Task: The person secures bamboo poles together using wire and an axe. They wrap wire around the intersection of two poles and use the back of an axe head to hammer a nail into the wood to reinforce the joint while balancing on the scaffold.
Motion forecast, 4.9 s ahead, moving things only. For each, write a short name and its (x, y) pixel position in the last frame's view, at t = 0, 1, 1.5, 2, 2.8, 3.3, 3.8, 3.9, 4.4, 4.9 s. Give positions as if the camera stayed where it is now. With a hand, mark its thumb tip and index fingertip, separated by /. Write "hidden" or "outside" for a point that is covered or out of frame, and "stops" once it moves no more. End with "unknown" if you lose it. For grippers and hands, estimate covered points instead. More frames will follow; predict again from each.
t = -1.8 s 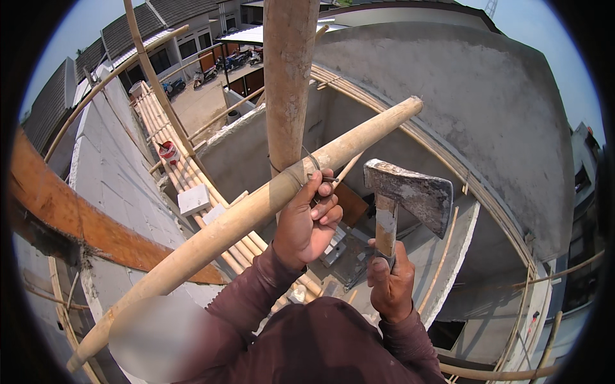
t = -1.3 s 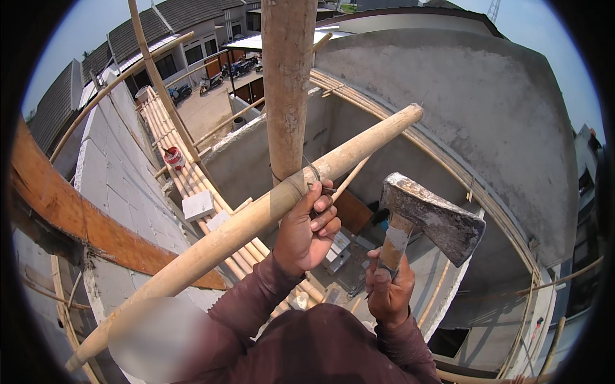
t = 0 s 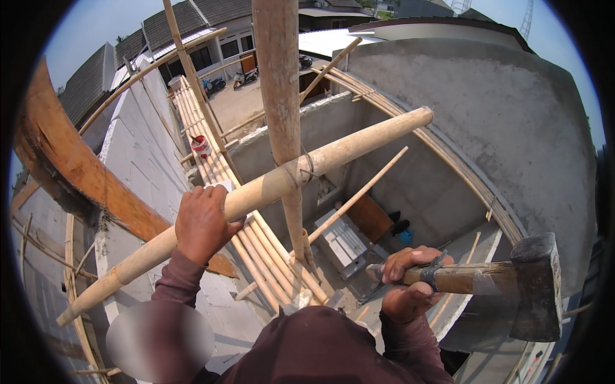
axe with taped wooden handle: (485, 279) (451, 226) (425, 222) (431, 209) (416, 273) (399, 263) (421, 280) (324, 190) (313, 191) (352, 257)
left hand: (237, 221)/(222, 204) (235, 220)/(221, 202) (234, 219)/(222, 202) (235, 220)/(224, 200) (238, 216)/(225, 198) (236, 215)/(226, 196) (234, 217)/(224, 198) (231, 215)/(221, 196) (233, 216)/(222, 198) (252, 217)/(228, 198)
right hand: (420, 289)/(412, 251) (408, 264)/(401, 247) (395, 260)/(389, 245) (401, 245)/(393, 235) (393, 287)/(391, 258) (358, 265)/(362, 254) (376, 277)/(376, 252) (321, 230)/(332, 228) (320, 226)/(333, 227) (355, 282)/(362, 284)

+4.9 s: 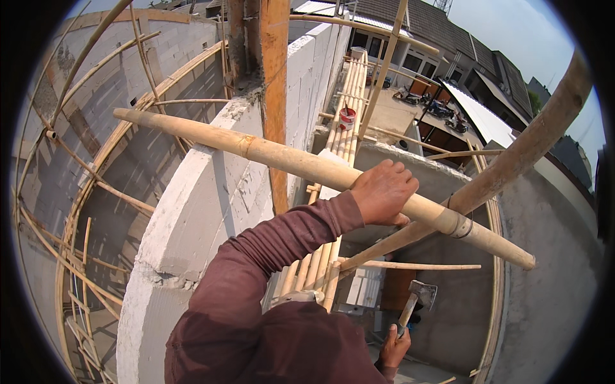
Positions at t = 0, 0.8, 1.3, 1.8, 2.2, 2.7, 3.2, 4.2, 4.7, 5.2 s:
axe with taped wooden handle: (409, 307) (394, 337) (393, 326) (364, 330) (364, 352) (354, 336) (353, 327) (387, 122) (361, 112) (381, 115)
left hand: (404, 220)/(404, 192) (413, 176)/(389, 154) (296, 143)/(264, 149) (287, 146)/(260, 148) (286, 151)/(259, 151) (288, 151)/(261, 151) (292, 153)/(266, 148) (297, 157)/(271, 149) (279, 148)/(256, 152) (269, 115)/(265, 129)
right hand: (394, 325)/(394, 331) (377, 350)/(378, 354) (376, 344)/(378, 346) (351, 350)/(357, 348) (347, 374)/(349, 375) (342, 361)/(349, 359) (349, 356)/(356, 353) (375, 137)/(366, 158) (344, 139)/(341, 161) (363, 142)/(358, 163)

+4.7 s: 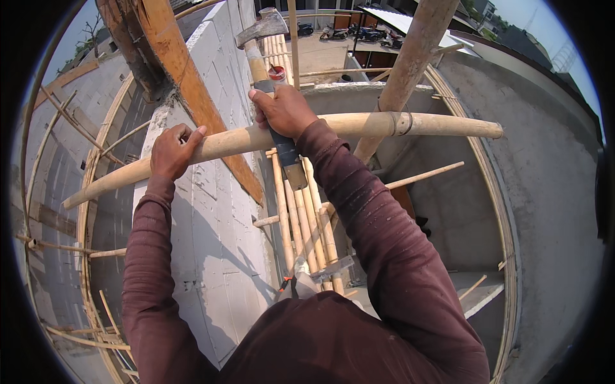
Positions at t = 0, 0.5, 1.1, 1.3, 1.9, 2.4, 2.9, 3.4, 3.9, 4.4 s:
axe with taped wooden handle: (257, 65) (275, 59) (273, 58) (270, 57) (274, 57) (276, 58) (276, 58) (259, 50) (139, 105) (147, 126)
long steel nail: hidden hidden hidden (115, 182) (119, 143) (131, 145) (136, 142) (142, 150) stops
left hand: (203, 130)/(189, 143) (181, 108)/(186, 120) (109, 164)/(110, 154) (110, 160)/(115, 151) (126, 148)/(135, 148) (138, 150)/(141, 160) (137, 143)/(143, 154) (141, 149)/(146, 160) (143, 153)/(146, 159) (143, 156)/(145, 161)
right hand: (250, 95)/(260, 115) (268, 89)/(274, 109) (273, 89)/(280, 107) (272, 89)/(278, 106) (277, 90)/(281, 109) (277, 91)/(282, 108) (278, 94)/(284, 112) (260, 84)/(268, 95) (154, 112)/(159, 101) (165, 126)/(169, 113)

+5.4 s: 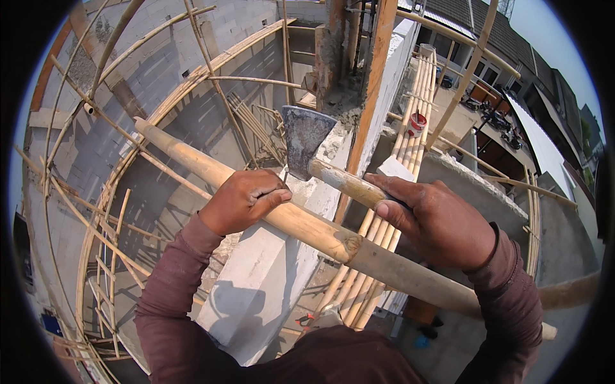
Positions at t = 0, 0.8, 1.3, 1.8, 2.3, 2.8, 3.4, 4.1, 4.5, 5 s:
axe with taped wooden handle: (336, 179) (319, 173) (323, 143) (365, 153) (385, 209) (376, 211) (383, 204) (328, 169) (309, 201) (310, 179)
long steel nail: (285, 178) (283, 180) (283, 179) (294, 178) (271, 205) stops
left hand: (289, 197)/(277, 196) (284, 194)/(282, 196) (282, 195)/(280, 196) (289, 193)/(288, 191) (251, 183)/(242, 184) (235, 190)/(229, 197) (231, 183)/(220, 188) (236, 186)/(224, 191) stops
right hand: (382, 205)/(376, 184) (367, 210)/(368, 186) (377, 181)/(376, 165) (403, 201)/(412, 210) (409, 264)/(401, 256) (397, 269)/(399, 265) (403, 272)/(400, 260) (383, 246)/(377, 192) (365, 257)/(359, 205) (373, 245)/(367, 191)

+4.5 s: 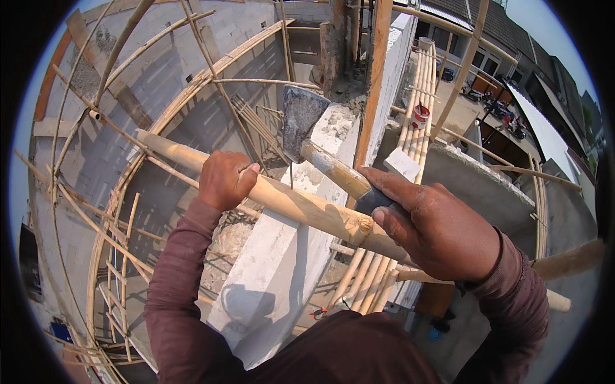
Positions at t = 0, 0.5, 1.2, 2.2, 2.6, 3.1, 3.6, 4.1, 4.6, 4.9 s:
axe with taped wooden handle: (327, 164) (327, 143) (406, 39) (315, 188) (315, 189) (319, 186) (318, 187) (325, 187) (312, 163) (320, 184)
right hand: (380, 210)/(370, 167) (387, 195)/(376, 153) (403, 185)/(405, 118) (362, 237)/(355, 186) (362, 245)/(353, 194) (362, 246)/(351, 192) (362, 241)/(349, 185) (367, 238)/(354, 185) (361, 236)/(346, 173) (364, 249)/(352, 188)

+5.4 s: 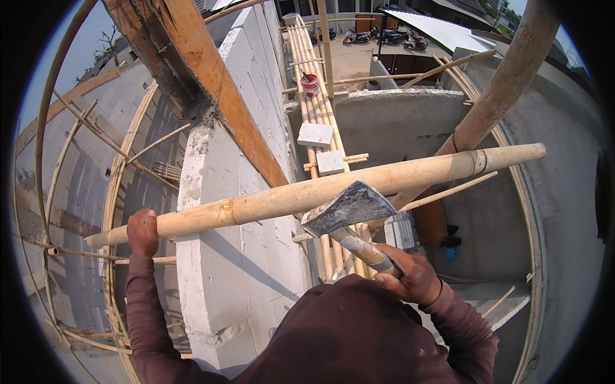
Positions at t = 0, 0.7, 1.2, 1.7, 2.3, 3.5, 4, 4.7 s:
axe with taped wooden handle: (354, 243) (423, 306) (401, 336) (401, 329) (401, 319) (379, 207) (376, 192) (373, 172)
left hand: (153, 213)/(151, 223) (297, 202)/(289, 173) (353, 332)/(347, 320) (346, 312)/(332, 303) (341, 290)/(328, 281) (309, 258)/(307, 265) (311, 173)/(307, 176) (301, 95)/(298, 96)
right hand: (376, 280)/(376, 245) (418, 330)/(425, 329) (403, 352)/(410, 348) (402, 340)/(407, 339) (402, 328)/(406, 331) (376, 223)/(379, 223) (375, 228)/(377, 229) (370, 181)/(374, 186)

